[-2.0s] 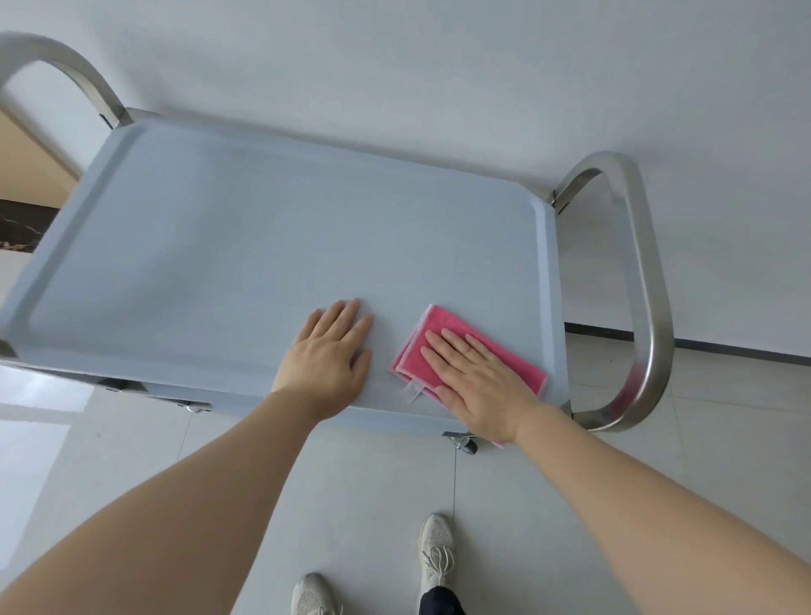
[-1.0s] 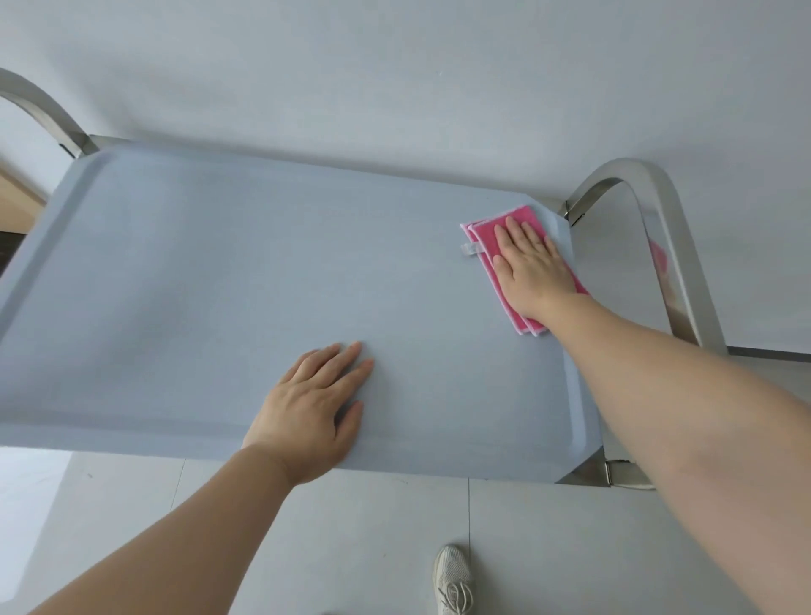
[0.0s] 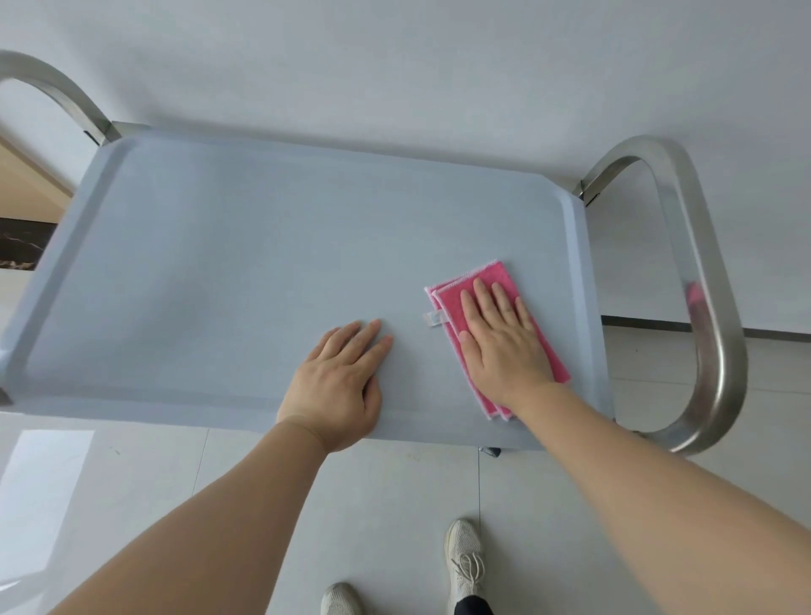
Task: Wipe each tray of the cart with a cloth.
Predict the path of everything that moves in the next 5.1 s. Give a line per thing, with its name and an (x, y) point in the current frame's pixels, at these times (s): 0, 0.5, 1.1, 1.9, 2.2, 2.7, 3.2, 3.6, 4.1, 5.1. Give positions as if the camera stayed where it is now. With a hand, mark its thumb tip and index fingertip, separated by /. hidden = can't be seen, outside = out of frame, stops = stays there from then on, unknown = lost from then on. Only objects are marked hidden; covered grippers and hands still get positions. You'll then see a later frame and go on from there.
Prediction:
pink cleaning cloth: (495, 340) (484, 382) (436, 342) (438, 213) (415, 246) (394, 371) (372, 374) (336, 351) (359, 221) (305, 290)
left hand: (368, 376)/(377, 344) (360, 376)/(363, 340) (306, 376)/(313, 333) (302, 373)/(312, 334) (299, 375)/(307, 338) (292, 373)/(296, 339) (207, 356)/(223, 318) (203, 356)/(219, 312) (204, 355)/(218, 318) (191, 350)/(202, 323)
right hand: (467, 330)/(470, 289) (450, 369)/(459, 322) (404, 344)/(390, 305) (409, 204)/(406, 176) (383, 239)/(378, 208) (352, 366)/(359, 324) (338, 378)/(339, 336) (304, 354)/(298, 315) (333, 216)/(329, 185) (268, 286)/(276, 252)

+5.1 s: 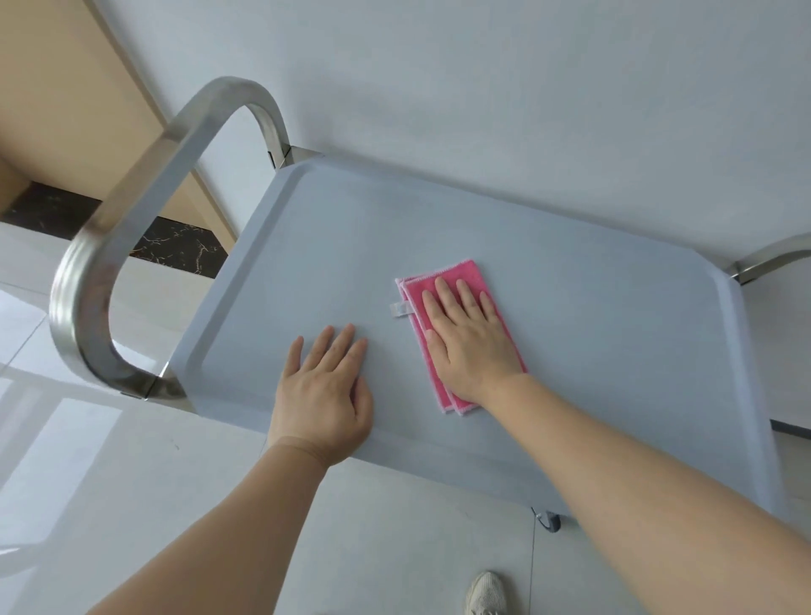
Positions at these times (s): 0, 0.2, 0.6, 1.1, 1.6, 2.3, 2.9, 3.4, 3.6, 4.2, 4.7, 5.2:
pink cleaning cloth: (461, 335) (441, 396) (437, 407) (417, 402) (406, 311) (414, 226) (362, 336) (343, 379) (336, 374) (349, 250) (338, 204) (317, 213)
left hand: (356, 379)/(356, 350) (350, 373)/(350, 349) (291, 355)/(299, 334) (257, 352)/(268, 316) (254, 352)/(269, 320) (254, 354)/(269, 325) (247, 350)/(267, 321) (236, 349)/(243, 308) (222, 343)/(217, 300) (217, 339)/(217, 296) (221, 345)/(226, 314) (221, 347)/(227, 314)
right hand: (433, 327)/(431, 292) (405, 393)/(411, 353) (399, 401)/(405, 357) (381, 399)/(384, 353) (377, 313)/(374, 273) (389, 220)/(385, 190) (327, 332)/(333, 291) (315, 375)/(321, 331) (303, 372)/(306, 330) (325, 244)/(321, 212) (311, 197)/(312, 168) (292, 212)/(287, 181)

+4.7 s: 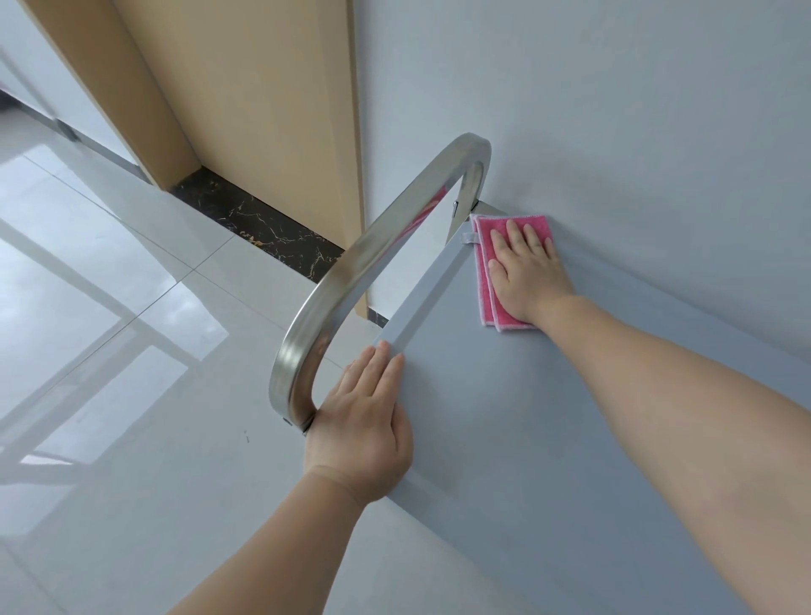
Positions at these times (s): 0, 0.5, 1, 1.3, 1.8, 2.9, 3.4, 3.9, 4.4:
pink cleaning cloth: (517, 271) (495, 277) (466, 334) (467, 334) (420, 401) (351, 588) outside outside (452, 533)
left hand: (391, 402)/(392, 363) (390, 404)/(393, 364) (393, 405)/(396, 364) (360, 455)/(374, 426) (277, 538)/(298, 508) (329, 543)/(352, 566) outside (338, 606)/(338, 613) (406, 497)/(407, 487)
right hand: (494, 259)/(498, 228) (473, 270)/(471, 237) (446, 332)/(435, 289) (444, 331)/(436, 288) (388, 396)/(388, 345) (396, 614)/(356, 583) outside outside (474, 519)/(462, 498)

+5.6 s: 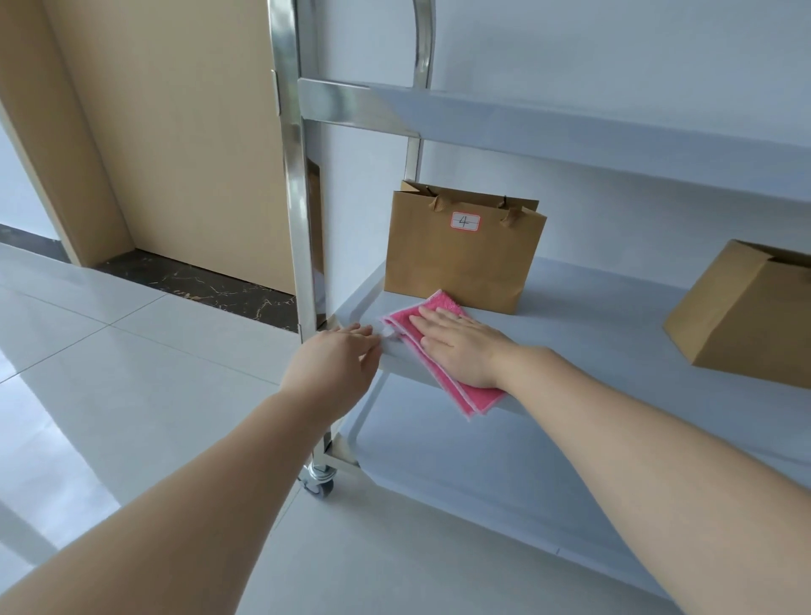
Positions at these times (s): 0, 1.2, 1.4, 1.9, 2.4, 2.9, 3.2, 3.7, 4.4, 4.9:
pink cleaning cloth: (452, 351) (579, 352) (571, 326) (566, 298) (596, 313) (643, 392) (641, 389) (618, 326) (620, 356) (764, 457)
left hand: (372, 349)/(377, 348) (496, 342)/(495, 349) (499, 343)/(490, 354) (498, 341)/(498, 348) (499, 339)/(494, 350) (497, 341)/(489, 354) (525, 344)/(532, 346) (543, 350)/(508, 359) (539, 346)/(514, 355) (537, 346)/(523, 352)
right hand: (422, 333)/(410, 310) (552, 332)/(536, 310) (545, 308)/(535, 292) (547, 282)/(545, 271) (581, 296)/(581, 286) (610, 366)/(604, 341) (611, 363)/(605, 339) (605, 309)/(604, 301) (596, 336)/(591, 318) (724, 423)/(701, 387)

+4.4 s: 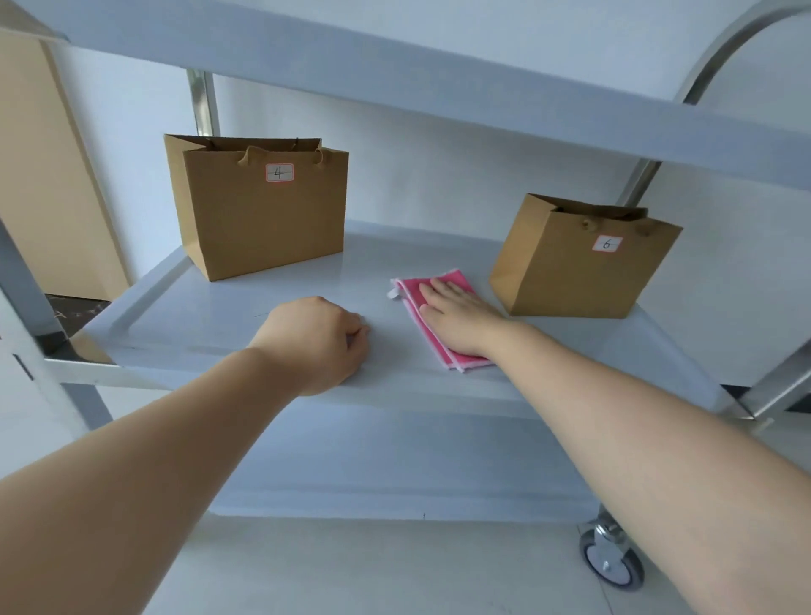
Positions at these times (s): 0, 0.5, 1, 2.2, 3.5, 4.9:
pink cleaning cloth: (450, 317) (561, 389) (642, 382) (456, 434) (270, 481) (285, 352)
left hand: (360, 324)/(342, 336) (360, 323)/(353, 331) (363, 331)/(359, 325) (406, 401)/(421, 409) (195, 499)/(211, 482) (195, 495)/(200, 493)
right hand: (424, 301)/(422, 282) (530, 366)/(514, 335) (613, 356)/(605, 331) (437, 473)/(415, 402) (251, 471)/(260, 445) (267, 359)/(266, 342)

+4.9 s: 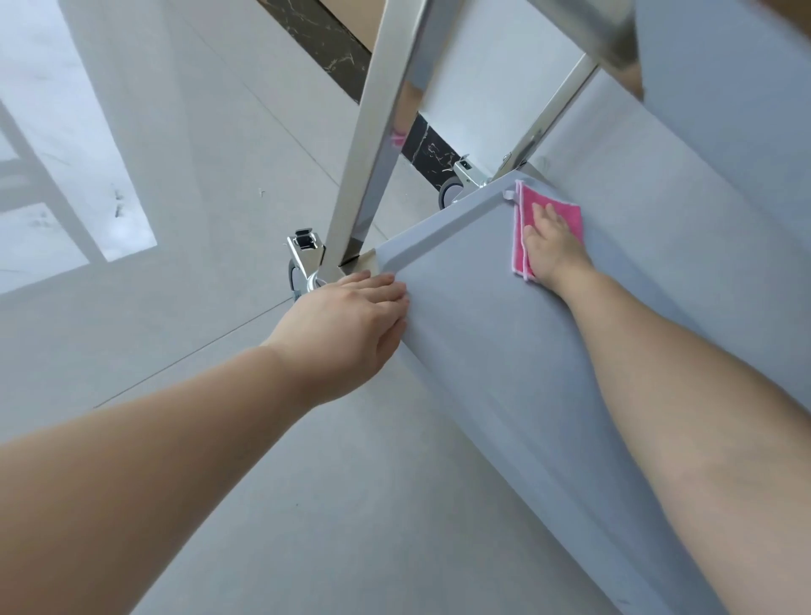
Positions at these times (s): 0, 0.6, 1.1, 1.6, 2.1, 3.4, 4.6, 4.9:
pink cleaning cloth: (549, 236) (536, 259) (488, 352) (502, 336) (572, 294) (557, 428) (671, 365) (679, 382)
left hand: (398, 313)/(394, 314) (396, 319)/(389, 311) (409, 339)/(410, 285) (432, 383)/(437, 356) (482, 414)/(459, 394) (492, 419)/(478, 393) (550, 494)/(537, 456) (550, 498)/(530, 463)
right hand: (527, 228)/(535, 208) (511, 248)/(517, 229) (469, 349)/(467, 302) (494, 337)/(487, 292) (563, 293)/(562, 264) (539, 426)/(543, 373) (651, 345)/(656, 327) (660, 365)/(669, 343)

